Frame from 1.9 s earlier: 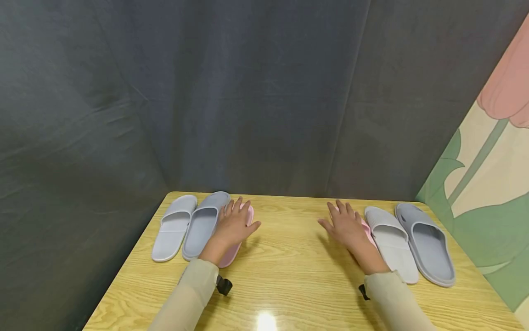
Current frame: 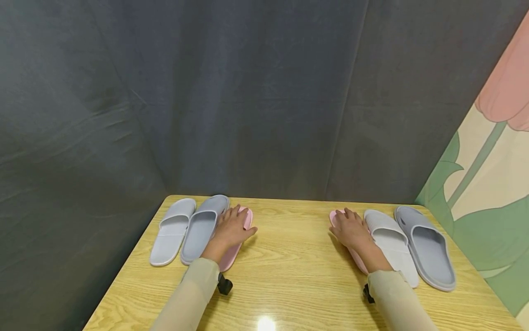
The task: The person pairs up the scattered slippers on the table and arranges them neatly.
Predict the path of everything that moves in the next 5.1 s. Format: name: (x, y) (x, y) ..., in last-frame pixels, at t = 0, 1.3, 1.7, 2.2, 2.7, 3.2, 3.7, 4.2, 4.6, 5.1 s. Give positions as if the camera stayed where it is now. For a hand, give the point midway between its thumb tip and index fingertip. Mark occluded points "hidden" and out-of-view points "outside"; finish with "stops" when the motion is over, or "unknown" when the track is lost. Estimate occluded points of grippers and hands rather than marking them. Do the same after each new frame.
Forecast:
pink slipper: (236, 240) (237, 240) (237, 240) (242, 238) (247, 238) (248, 237) (251, 236) (254, 235) (257, 234) (262, 232)
pink slipper: (352, 243) (352, 243) (351, 243) (348, 241) (345, 242) (343, 239) (341, 237) (338, 235) (335, 233) (331, 232)
right hand: (339, 219) (342, 219) (344, 218) (340, 214) (338, 218) (337, 213) (335, 211) (332, 209) (330, 207) (327, 206)

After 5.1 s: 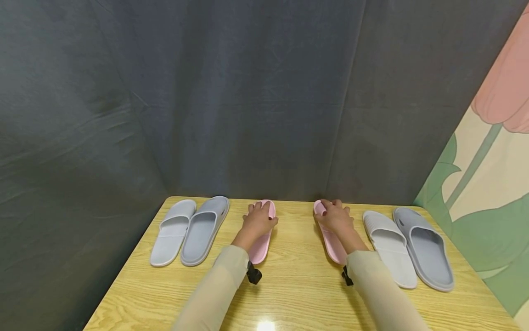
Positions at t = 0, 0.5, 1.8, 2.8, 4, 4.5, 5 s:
pink slipper: (261, 233) (266, 231) (272, 230) (278, 229) stops
pink slipper: (330, 233) (326, 230) (320, 229) (315, 229) (311, 232) stops
left hand: (279, 210) (283, 209) (289, 208) stops
right hand: (326, 207) (322, 206) (317, 204) (311, 205) (307, 206) stops

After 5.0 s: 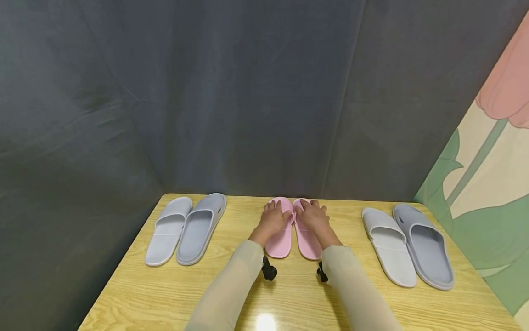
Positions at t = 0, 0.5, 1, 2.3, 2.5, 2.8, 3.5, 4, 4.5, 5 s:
left hand: (290, 206) (290, 206) (289, 207) (276, 207) (273, 207) (270, 208) (264, 207) (259, 207) (251, 209) (247, 209)
right hand: (305, 203) (306, 203) (311, 202) (320, 202) (320, 201) unknown

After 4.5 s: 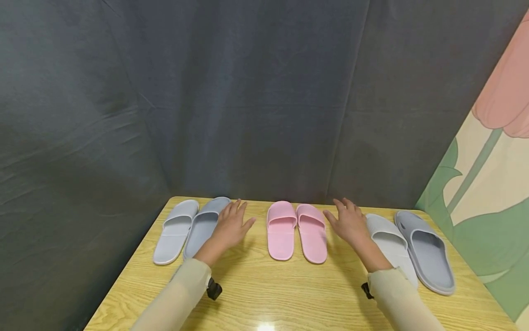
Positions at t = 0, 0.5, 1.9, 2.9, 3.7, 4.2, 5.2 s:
right hand: (336, 205) (340, 207) (353, 211) (370, 214) (379, 215) (385, 218) (399, 220)

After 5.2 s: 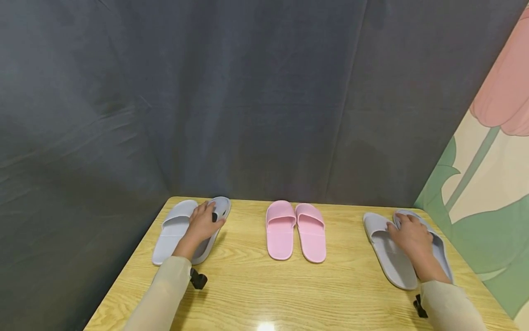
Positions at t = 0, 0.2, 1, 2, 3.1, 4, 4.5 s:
right hand: (398, 218) (401, 219) (413, 222) stops

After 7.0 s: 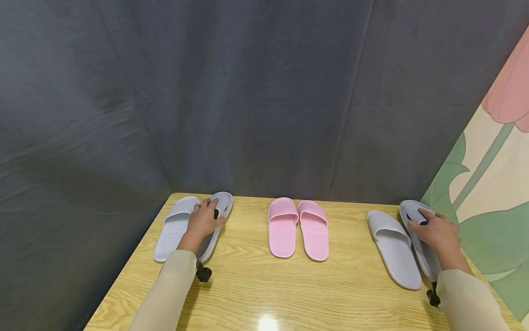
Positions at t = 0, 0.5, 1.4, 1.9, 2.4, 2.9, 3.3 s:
thick blue-gray slipper: (433, 245) (432, 245) (423, 239) (417, 238) (410, 238) (404, 237) (397, 237)
right hand: (424, 215) (423, 215) (413, 209) (406, 208) (400, 207) (395, 206) (388, 206)

